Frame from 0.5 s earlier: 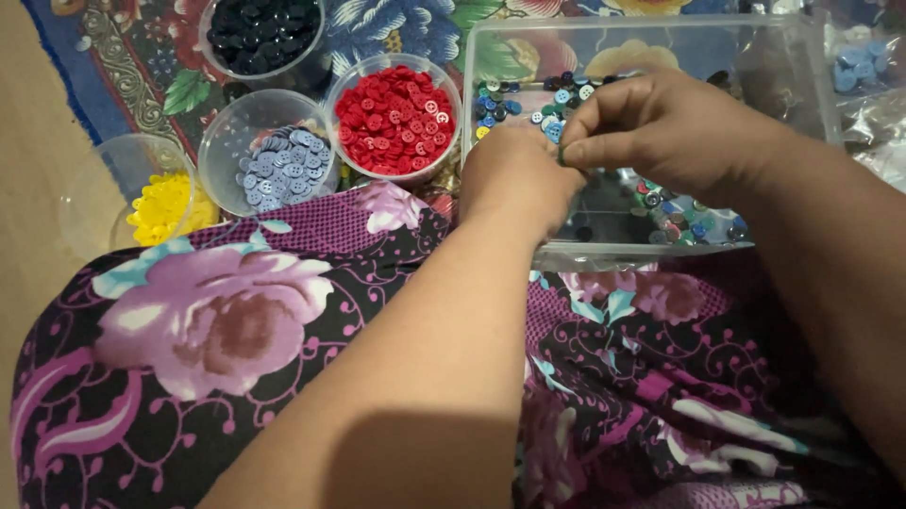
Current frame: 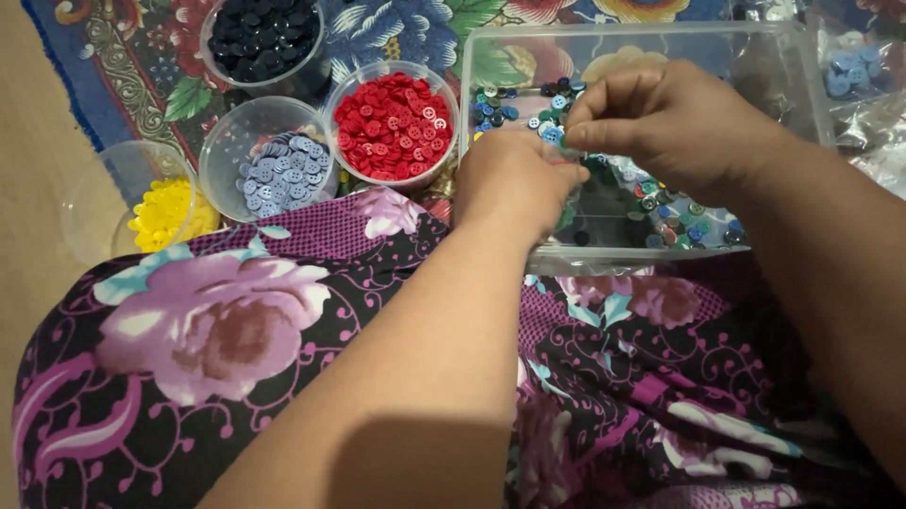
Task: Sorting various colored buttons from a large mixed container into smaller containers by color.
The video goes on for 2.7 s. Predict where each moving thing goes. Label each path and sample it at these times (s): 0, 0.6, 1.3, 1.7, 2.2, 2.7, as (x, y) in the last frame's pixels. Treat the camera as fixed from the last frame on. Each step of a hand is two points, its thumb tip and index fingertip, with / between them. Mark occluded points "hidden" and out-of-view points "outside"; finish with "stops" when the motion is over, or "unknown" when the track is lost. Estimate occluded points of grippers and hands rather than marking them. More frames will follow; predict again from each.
small clear zip bag of green buttons: (569, 181) (567, 172) (597, 198) (620, 203) (600, 219) (604, 204)
left hand: (575, 176)/(551, 185) (577, 171)/(548, 168) (584, 177)/(581, 159) (627, 177)/(618, 179) (596, 198)/(593, 197) (610, 165)/(590, 180)
right hand: (579, 144)/(569, 143) (593, 129)/(582, 122) (639, 189)/(653, 176) (665, 196)/(687, 185) (626, 222)/(660, 212) (630, 171)/(619, 179)

